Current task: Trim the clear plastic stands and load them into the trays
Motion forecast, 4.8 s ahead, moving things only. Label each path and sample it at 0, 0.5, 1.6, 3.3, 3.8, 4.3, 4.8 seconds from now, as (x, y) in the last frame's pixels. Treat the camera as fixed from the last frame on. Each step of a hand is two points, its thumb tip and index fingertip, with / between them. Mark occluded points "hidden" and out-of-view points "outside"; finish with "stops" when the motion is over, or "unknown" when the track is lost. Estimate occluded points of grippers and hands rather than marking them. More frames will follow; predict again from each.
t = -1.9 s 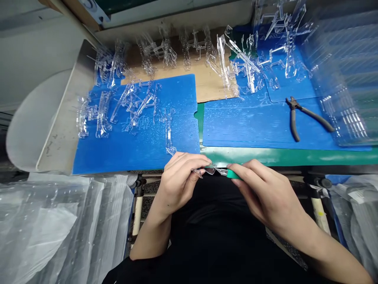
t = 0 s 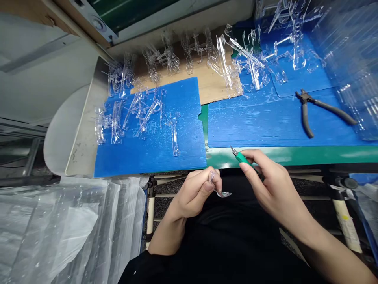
green utility knife: (244, 162) (246, 184) (241, 182) hidden hidden (361, 191) (228, 183)
clear plastic stand: (217, 186) (187, 173) (198, 175) hidden hidden hidden hidden
clear plastic stand: (175, 136) (175, 136) (175, 136) hidden hidden (193, 148) (194, 177)
left hand: (212, 185)/(219, 195) (150, 159)/(173, 174) (210, 188)/(212, 183) unknown
right hand: (240, 163)/(234, 157) (222, 183)/(223, 178) (238, 186)/(232, 178) unknown

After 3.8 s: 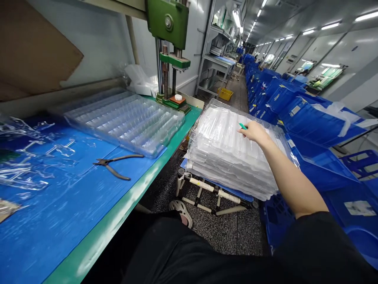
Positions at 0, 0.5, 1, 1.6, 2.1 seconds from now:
green utility knife: (243, 127) (154, 189) outside (97, 260) outside
right hand: (236, 129)/(241, 129) (124, 222)/(123, 217) outside outside unknown

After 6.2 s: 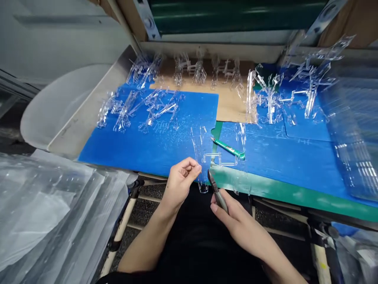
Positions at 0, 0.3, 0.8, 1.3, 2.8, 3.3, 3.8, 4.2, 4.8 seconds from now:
dark-handled cutting pliers: (217, 193) (215, 194) (221, 195) (228, 195) (248, 195) (232, 195) (232, 196) (238, 196) (242, 197)
clear plastic runner: (220, 159) (224, 167) (230, 169) (236, 171) (260, 158) (238, 169) (241, 171) (247, 173) (253, 176)
clear plastic stand: (200, 158) (203, 164) (207, 166) (212, 170) (197, 138) stops
clear plastic stand: (240, 156) (246, 164) (251, 167) (258, 171) (236, 155) (217, 167) (220, 169) (226, 170) (231, 171)
left hand: (203, 162)/(198, 172) (205, 171)/(200, 181) (211, 174)/(204, 184) (219, 175)/(208, 185) (242, 150)/(228, 159) (221, 168)/(214, 178) (224, 170)/(216, 180) (229, 171)/(221, 180) (235, 173)/(225, 183)
right hand: (211, 202)/(213, 208) (209, 203)/(210, 207) (213, 203)/(215, 208) (219, 204)/(223, 213) (236, 202)/(236, 210) (223, 203)/(225, 210) (224, 204)/(226, 212) (229, 205)/(228, 210) (232, 204)/(233, 211)

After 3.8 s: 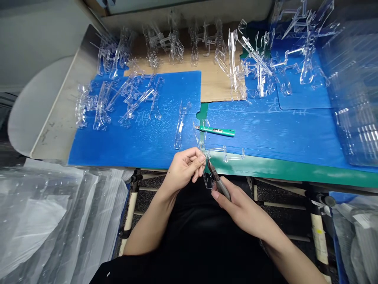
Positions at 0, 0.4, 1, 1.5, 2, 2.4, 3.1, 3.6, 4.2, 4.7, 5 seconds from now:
green utility knife: (216, 131) (216, 131) (216, 131) (216, 131) (216, 131) (216, 131) (219, 173) (215, 185) (226, 169) (225, 189) (240, 211)
dark-handled cutting pliers: (219, 181) (223, 180) (225, 180) (228, 178) (300, 112) (310, 124) (305, 122) stops
clear plastic runner: (226, 154) (233, 155) (239, 157) (242, 154) hidden hidden hidden hidden hidden hidden hidden
clear plastic stand: (204, 155) (210, 155) (216, 156) (219, 155) (220, 91) (184, 136) (169, 171) (177, 177) (188, 185) (196, 190) (201, 192)
left hand: (207, 155)/(202, 166) (213, 156)/(207, 166) (219, 157)/(211, 168) (223, 156)/(213, 168) (230, 87)/(225, 84) (190, 145)/(180, 124) (176, 173)/(180, 172) (185, 177)/(190, 178) (190, 184)/(196, 188) (185, 189)/(198, 197) (193, 183)/(200, 198)
right hand: (211, 189)/(215, 196) (216, 190)/(217, 194) (220, 188)/(222, 194) (222, 188)/(227, 197) (287, 114)/(292, 115) (253, 121)/(271, 107) (213, 180)/(207, 170) (212, 192)/(203, 176) (223, 174)/(215, 161) (216, 198)/(206, 182) (216, 201)/(206, 205)

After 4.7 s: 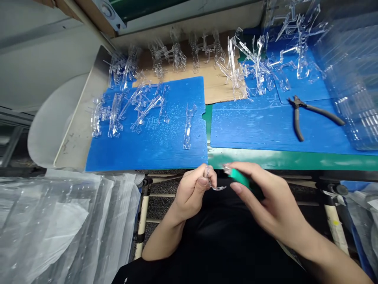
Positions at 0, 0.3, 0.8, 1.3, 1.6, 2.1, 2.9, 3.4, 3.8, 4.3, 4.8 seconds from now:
green utility knife: (240, 177) (257, 196) (249, 172) (241, 190) (240, 191) (246, 170) (271, 184) (250, 183) (249, 185) (264, 183) (262, 197)
clear plastic stand: (213, 180) (218, 181) (218, 179) (223, 184) (222, 185) (223, 184) (222, 175) (207, 170) (210, 172) (228, 182) (225, 197)
left hand: (204, 178)/(214, 188) (209, 173)/(216, 189) (210, 175)/(217, 188) (221, 184)/(220, 194) (218, 185)/(220, 194) (220, 183)/(224, 193) (222, 184)/(208, 154) (222, 177)/(222, 176) (226, 182)/(225, 182) (223, 184)/(229, 189) (225, 200)/(227, 203)
right hand: (232, 186)/(223, 170) (233, 187)/(226, 189) (240, 184)/(238, 176) (245, 197)/(233, 177) (245, 198)/(231, 179) (248, 176)/(237, 164) (239, 179)/(243, 182) (253, 187)/(243, 178) (252, 186)/(242, 178) (239, 187)/(242, 182) (233, 202)/(237, 205)

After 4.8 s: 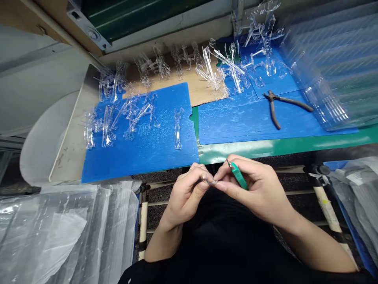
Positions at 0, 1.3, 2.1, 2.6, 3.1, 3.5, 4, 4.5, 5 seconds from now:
green utility knife: (238, 174) (255, 164) hidden hidden outside (232, 161) (225, 163) (233, 152) (224, 154)
clear plastic stand: (178, 129) (178, 129) hidden hidden (205, 142) (195, 163) (197, 165) (200, 171) (190, 163)
clear plastic stand: (208, 180) (245, 187) hidden hidden hidden hidden hidden hidden hidden
left hand: (209, 182)/(212, 187) (283, 279)/(258, 245) unknown
right hand: (214, 181)/(217, 184) (236, 168)/(238, 166) unknown

